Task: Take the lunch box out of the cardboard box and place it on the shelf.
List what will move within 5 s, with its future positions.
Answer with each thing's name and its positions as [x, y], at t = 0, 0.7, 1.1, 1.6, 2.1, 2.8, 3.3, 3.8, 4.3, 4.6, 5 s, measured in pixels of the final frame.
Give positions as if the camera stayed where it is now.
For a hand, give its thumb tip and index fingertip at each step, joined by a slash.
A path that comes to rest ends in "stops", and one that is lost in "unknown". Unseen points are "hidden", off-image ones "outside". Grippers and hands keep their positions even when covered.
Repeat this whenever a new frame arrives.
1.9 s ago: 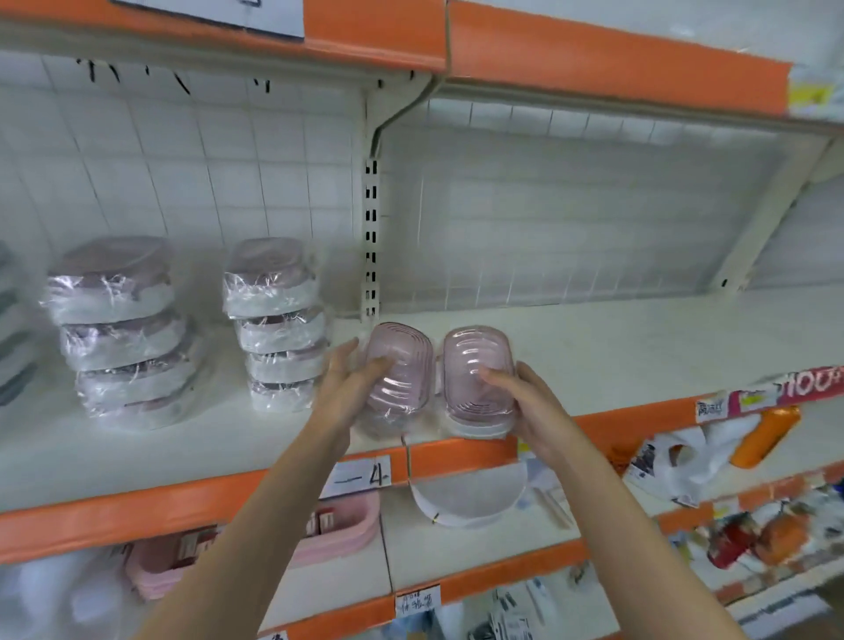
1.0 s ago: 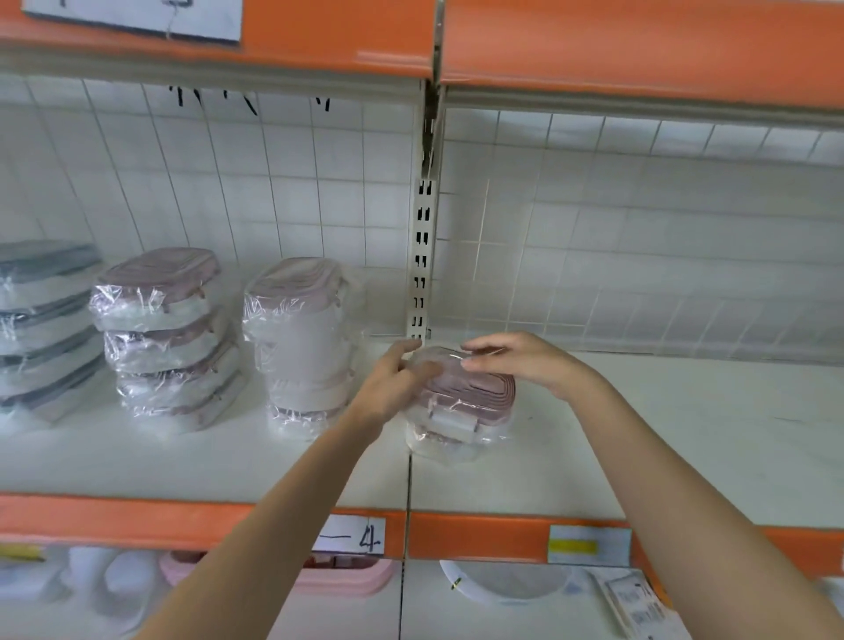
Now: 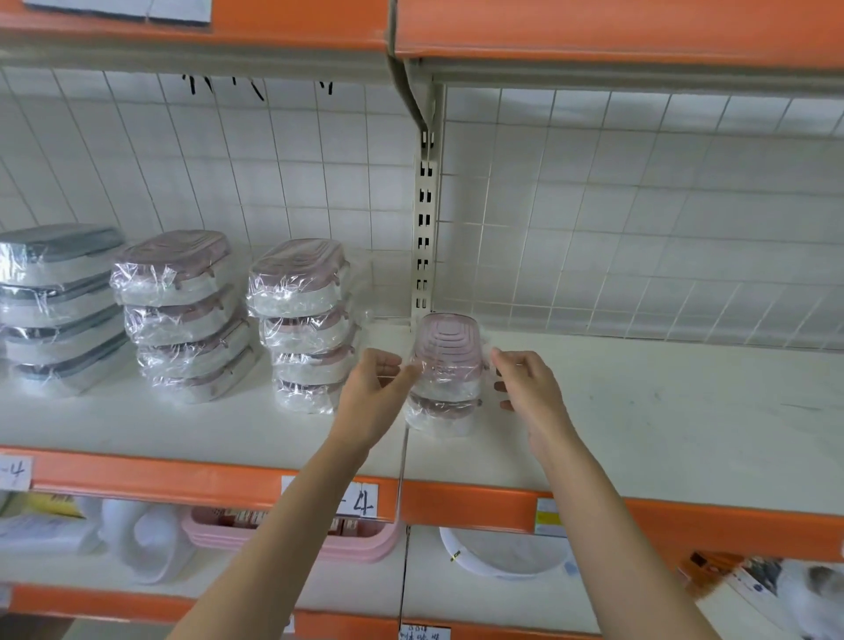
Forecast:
left hand: [418, 359]/[404, 363] [181, 580]/[193, 577] outside unknown
right hand: [495, 348]/[495, 359] [376, 516]/[361, 517] outside outside outside outside outside outside outside outside outside

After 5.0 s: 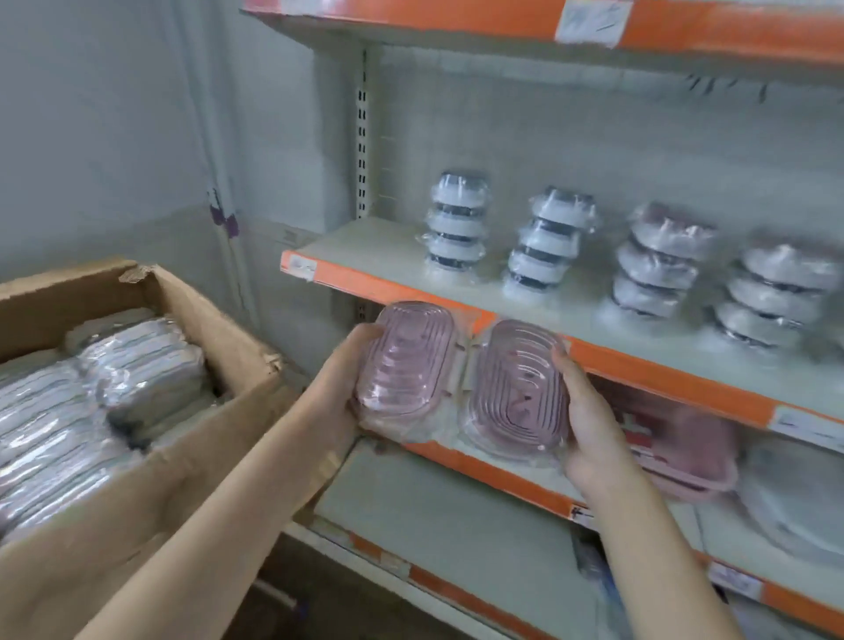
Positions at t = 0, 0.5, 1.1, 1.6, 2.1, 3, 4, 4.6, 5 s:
pink-lidded wrapped lunch box: [407, 367] [772, 504] outside outside outside outside stops
pink-lidded wrapped lunch box: [518, 389] outside outside outside outside outside outside stops
left hand: [388, 331]/[416, 350] [770, 467]/[784, 489] outside outside outside outside outside outside outside
right hand: [550, 347]/[525, 349] outside outside outside outside outside outside [684, 534]/[690, 550] [427, 497]/[423, 515]

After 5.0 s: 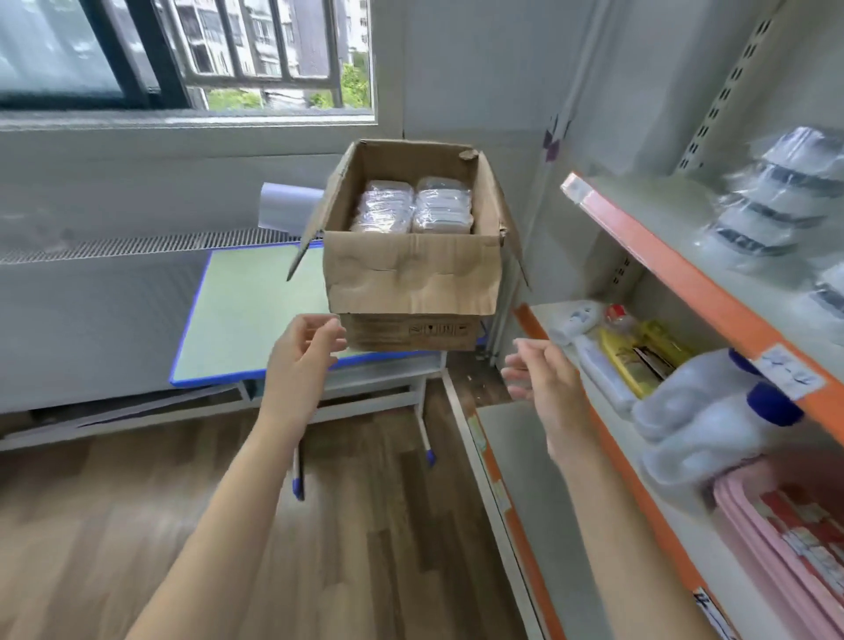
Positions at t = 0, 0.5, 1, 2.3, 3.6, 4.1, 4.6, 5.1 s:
green-lidded wrapped lunch box: hidden hidden [432, 191] [486, 166] hidden hidden hidden hidden
green-lidded wrapped lunch box: hidden hidden [430, 204] [544, 213] hidden hidden hidden hidden
left hand: [331, 319]/[344, 320] [382, 185]/[380, 184] [419, 192]/[417, 194] [481, 146]/[486, 169] unknown
right hand: [523, 342]/[512, 348] [445, 192]/[443, 193] [440, 215]/[449, 203] [567, 224]/[572, 230] unknown

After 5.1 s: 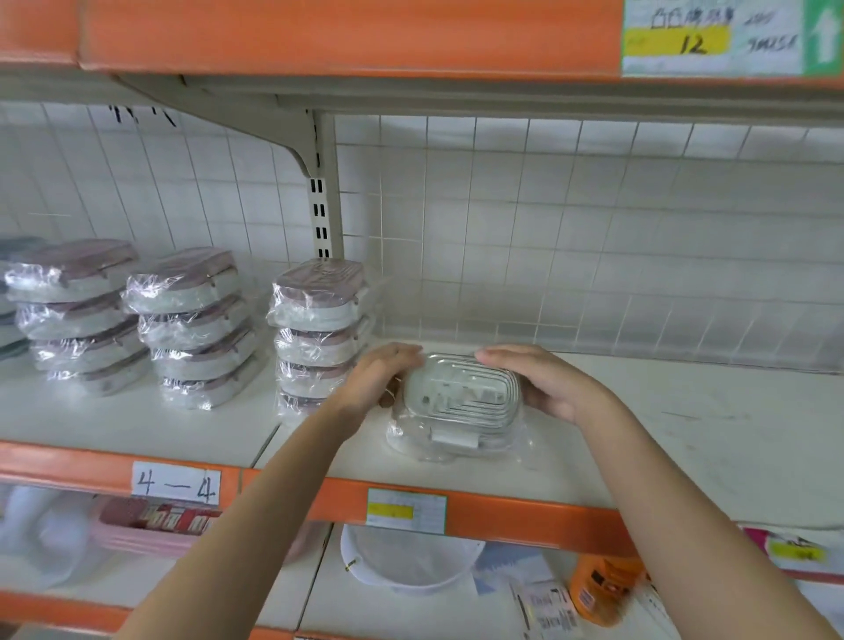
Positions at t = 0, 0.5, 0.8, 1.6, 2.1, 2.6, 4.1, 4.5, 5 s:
green-lidded wrapped lunch box: [460, 399] [426, 370] [435, 377] [426, 384] stops
left hand: [425, 354]/[425, 362] [401, 364]/[385, 376] [404, 364]/[400, 385] outside unknown
right hand: [472, 359]/[463, 363] [481, 373]/[483, 369] [463, 393]/[469, 388] [389, 585]/[376, 597] outside outside outside outside outside

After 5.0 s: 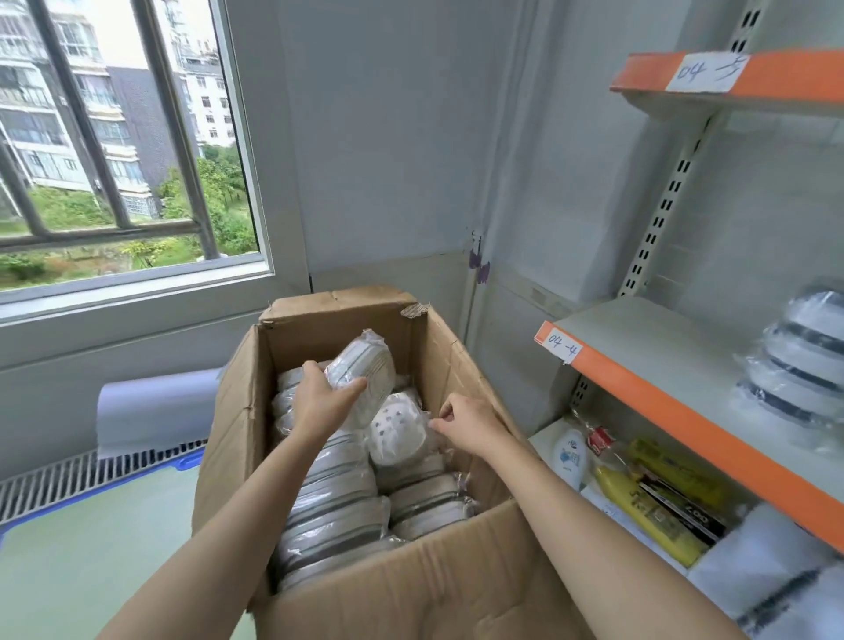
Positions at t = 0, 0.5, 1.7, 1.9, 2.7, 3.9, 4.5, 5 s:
green-lidded wrapped lunch box: [360, 375] [323, 361] outside outside hidden hidden hidden hidden
green-lidded wrapped lunch box: [398, 429] [404, 415] outside hidden hidden hidden hidden hidden
left hand: [364, 376]/[332, 374] [324, 357]/[293, 365] outside outside unknown
right hand: [429, 419]/[441, 417] [369, 461]/[408, 432] outside unknown

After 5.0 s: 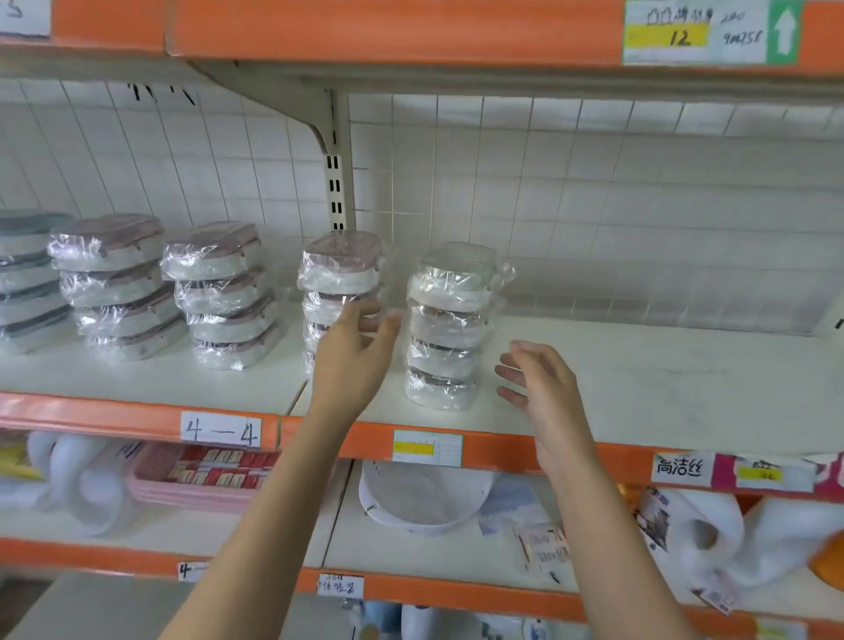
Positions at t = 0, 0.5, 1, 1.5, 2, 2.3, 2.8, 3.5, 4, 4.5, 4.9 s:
left hand: [393, 310]/[385, 304] [166, 548]/[194, 542] outside unknown
right hand: [513, 348]/[507, 348] [413, 492]/[403, 490] [15, 628]/outside outside outside outside outside outside outside outside outside

